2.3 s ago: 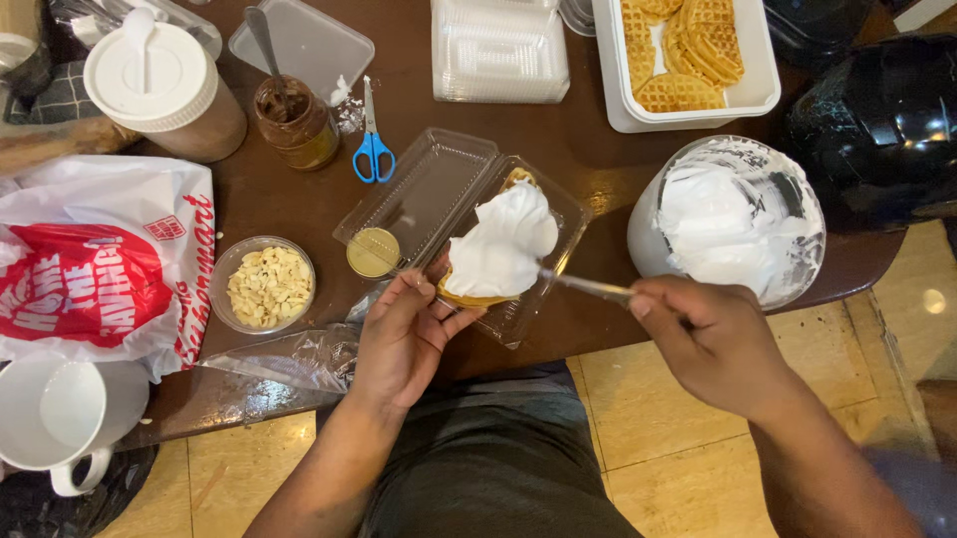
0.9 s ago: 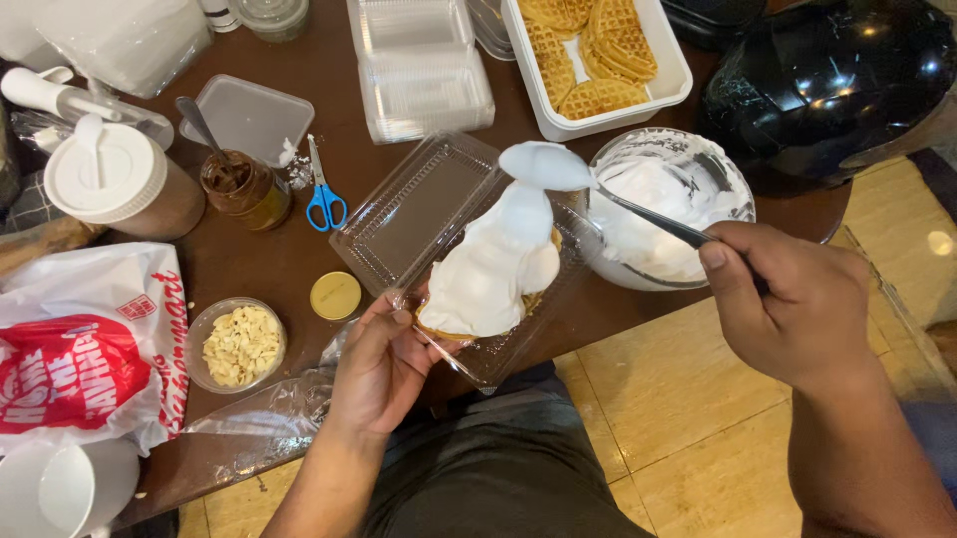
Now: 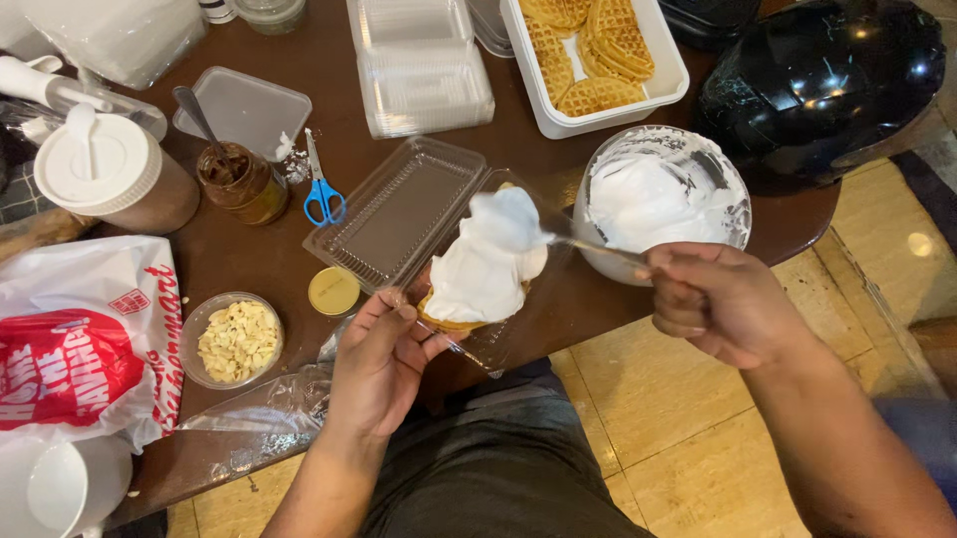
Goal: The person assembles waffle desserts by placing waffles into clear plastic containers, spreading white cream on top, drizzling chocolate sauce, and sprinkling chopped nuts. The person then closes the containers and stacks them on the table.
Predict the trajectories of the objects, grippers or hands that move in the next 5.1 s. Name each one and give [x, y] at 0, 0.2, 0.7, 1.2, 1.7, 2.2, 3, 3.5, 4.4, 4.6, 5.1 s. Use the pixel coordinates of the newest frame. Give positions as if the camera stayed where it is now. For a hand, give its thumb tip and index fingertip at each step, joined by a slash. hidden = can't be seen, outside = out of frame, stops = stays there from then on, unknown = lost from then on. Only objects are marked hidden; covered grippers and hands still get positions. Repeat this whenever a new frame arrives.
metal spoon: [576, 242] [681, 181] [717, 244] [720, 241] [591, 271] [585, 220] [579, 239] [564, 267] [549, 253] [574, 225] [562, 255]
clear clamshell container with waffle: [441, 251] [443, 251] [448, 248] [448, 251] [438, 251] [434, 254] [444, 261] [457, 272] [426, 247] stops
left hand: [408, 307]/[403, 314] [407, 310]/[404, 310] [402, 304]/[402, 310] [403, 308]/[403, 313] [408, 307]/[406, 307] [396, 314]/[392, 316] [390, 314]/[396, 309] [388, 308]/[407, 296] [402, 330]/[393, 325] stops
right hand: [665, 253]/[653, 277] [771, 232]/[742, 256] [763, 301]/[763, 301] [765, 294]/[769, 290] [671, 316]/[655, 317] [655, 255]/[645, 250] [660, 276]/[648, 273] [647, 296]/[635, 292] [642, 273]/[626, 282] [667, 249]/[654, 251] [656, 271]/[643, 293]

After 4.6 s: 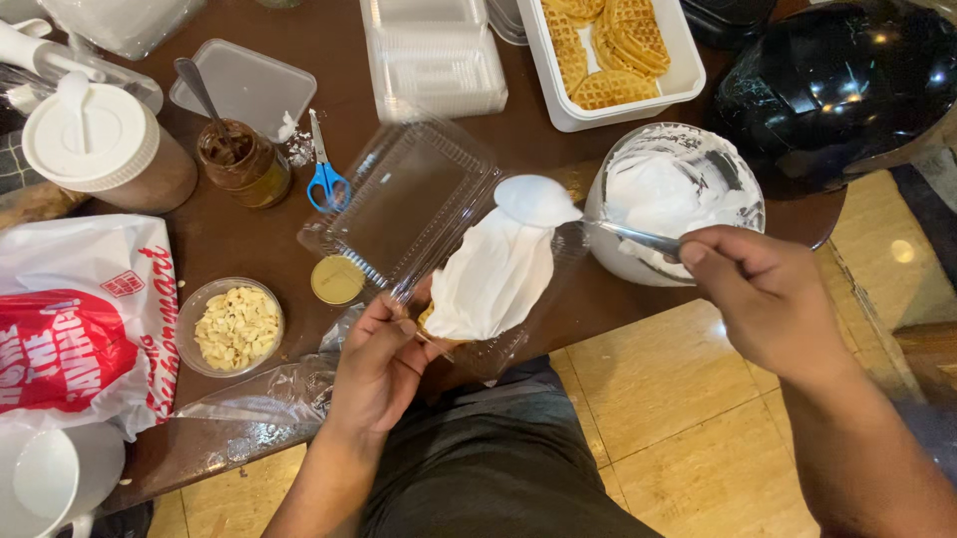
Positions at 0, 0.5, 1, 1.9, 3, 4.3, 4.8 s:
metal spoon: [598, 224] [580, 253] [578, 246] [660, 216] [689, 266] stops
clear clamshell container with waffle: [446, 244] [445, 243] [442, 238] [476, 259] [435, 227] stops
chocolate-filled piping bag: [272, 399] [272, 399] [272, 399] [272, 399] [272, 399] [306, 401] [337, 361]
clear plastic bag: [277, 395] [277, 395] [277, 395] [277, 395] [277, 395] [327, 381] [323, 354]
left hand: [410, 323]/[408, 311] [414, 322]/[422, 293] [414, 323]/[409, 310] [416, 301]/[419, 300] [186, 285]/[174, 268] [346, 420]/[326, 372] [368, 378]/[335, 349]
right hand: [689, 252]/[674, 254] [671, 273]/[658, 295] [666, 265]/[658, 296] [745, 260]/[727, 271] [534, 356]/[535, 336] [359, 407]/[372, 385] [397, 326]/[396, 337]

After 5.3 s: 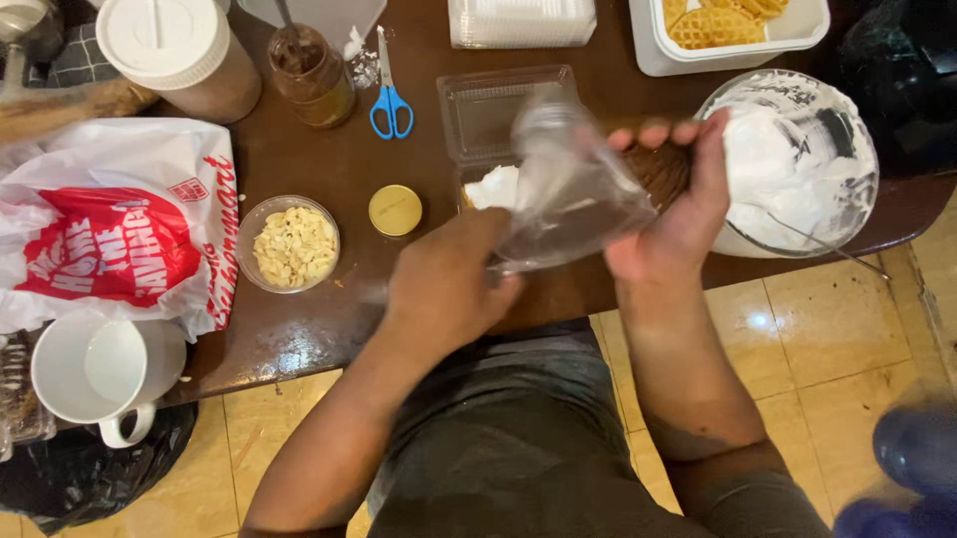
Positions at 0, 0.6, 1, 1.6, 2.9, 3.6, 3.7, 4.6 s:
chocolate-filled piping bag: [636, 187] [752, 58] [557, 137] [509, 141] [536, 130] [551, 160] [552, 140] [570, 138]
clear plastic bag: [556, 202] [363, 369] [112, 288] [164, 343] [175, 358] [182, 353] [186, 353] [190, 362]
left hand: [509, 273]/[504, 222] [231, 371]/[229, 371] [286, 350]/[288, 344] [318, 339]/[321, 336] [331, 339]/[328, 334] stops
right hand: [739, 119]/[690, 138] [892, 54]/[816, 56] [643, 83]/[603, 108] [591, 75]/[567, 119] [635, 51]/[598, 97] [657, 89]/[608, 132] [657, 73]/[609, 119] [685, 57]/[641, 102]

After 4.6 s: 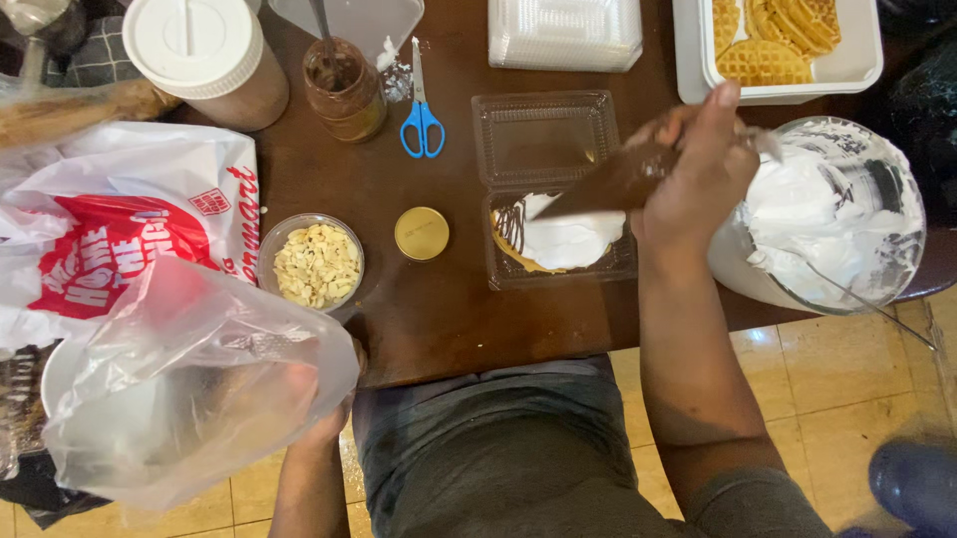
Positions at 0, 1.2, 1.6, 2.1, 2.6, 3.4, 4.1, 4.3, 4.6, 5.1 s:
chocolate-filled piping bag: [616, 179] [642, 156] [637, 222] [649, 176] [659, 149] [660, 146] [667, 184] [681, 168] [673, 237] [686, 173]
clear plastic bag: [194, 381] [266, 272] [256, 272] [250, 284] [277, 296] [255, 389] [130, 105] [120, 133] [109, 134] [103, 154]
left hand: [343, 356]/[341, 344] [332, 345]/[344, 370] [335, 346]/[350, 368] [336, 348]/[351, 370] [361, 358]/[367, 356] [364, 369]/[372, 358] [279, 185]/[236, 166] [291, 194]/[244, 177] [268, 182]/[227, 190] [230, 192]/[169, 165]
right hand: [738, 93]/[684, 135] [763, 74]/[703, 123] [753, 136]/[698, 184] [772, 97]/[711, 149] [781, 62]/[723, 121] [788, 55]/[733, 106] [796, 112]/[739, 161] [802, 101]/[746, 149] [800, 167]/[744, 216] [812, 107]/[748, 156]

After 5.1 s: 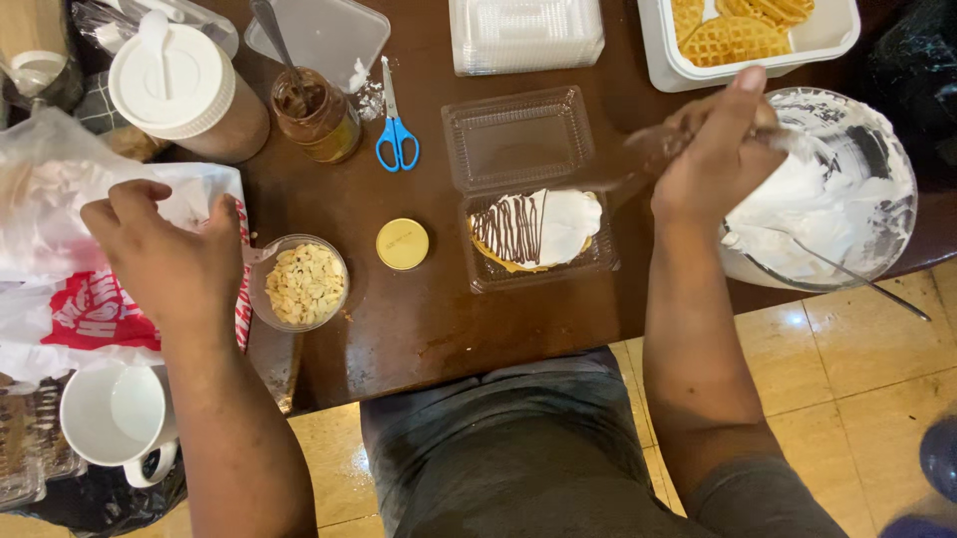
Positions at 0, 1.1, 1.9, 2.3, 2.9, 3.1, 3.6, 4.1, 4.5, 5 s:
chocolate-filled piping bag: [646, 155] [650, 166] [663, 156] [654, 216] [660, 193] [661, 210] [675, 161] [668, 155] [676, 201] [678, 178]
clear plastic bag: [97, 194] hidden [107, 307] [367, 353] [383, 340] stops
right hand: [757, 76]/[706, 132] [752, 86]/[702, 143] [780, 65]/[721, 128] [762, 133]/[710, 201] [772, 104]/[730, 169] [779, 127]/[732, 191] [780, 77]/[734, 144] [778, 66]/[734, 129] [793, 117]/[744, 173] [799, 92]/[752, 153]

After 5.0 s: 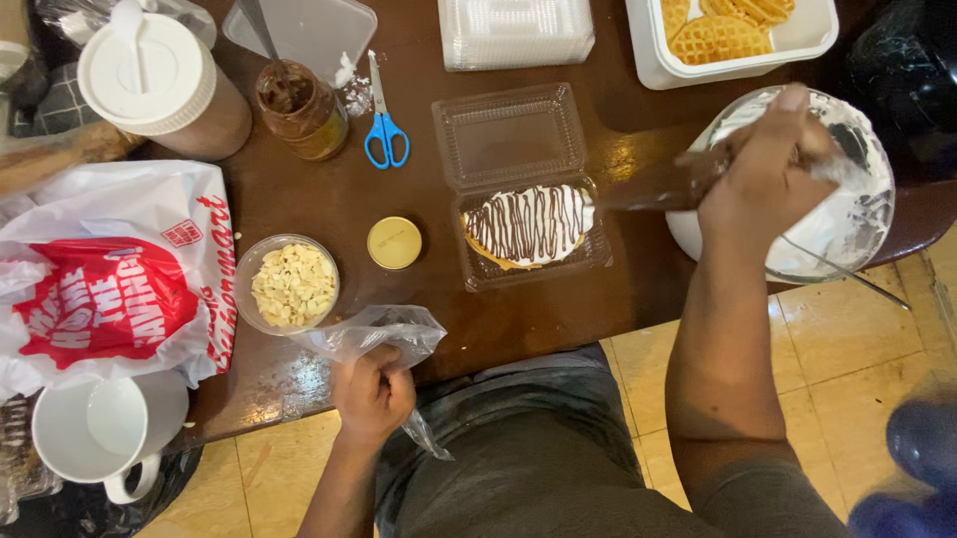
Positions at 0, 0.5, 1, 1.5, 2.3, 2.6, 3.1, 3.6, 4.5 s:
chocolate-filled piping bag: [676, 179] [683, 158] [688, 191] [674, 203] [669, 215] [667, 169] [656, 155] [667, 224] [640, 157]
clear plastic bag: [380, 341] [379, 339] [383, 339] [380, 338] [383, 330] [399, 299] stops
left hand: [389, 354]/[392, 351] [390, 354]/[392, 350] [394, 355]/[393, 351] [392, 354]/[393, 350] [397, 349]/[398, 335] [413, 336]/[430, 288] [419, 332]/[443, 287] stops
right hand: [798, 96]/[749, 155] [810, 72]/[758, 137] [810, 109]/[759, 165] [792, 113]/[745, 178] [772, 130]/[721, 199] [757, 81]/[708, 148] [739, 67]/[699, 130] [753, 133]/[707, 201] [709, 66]/[674, 138]

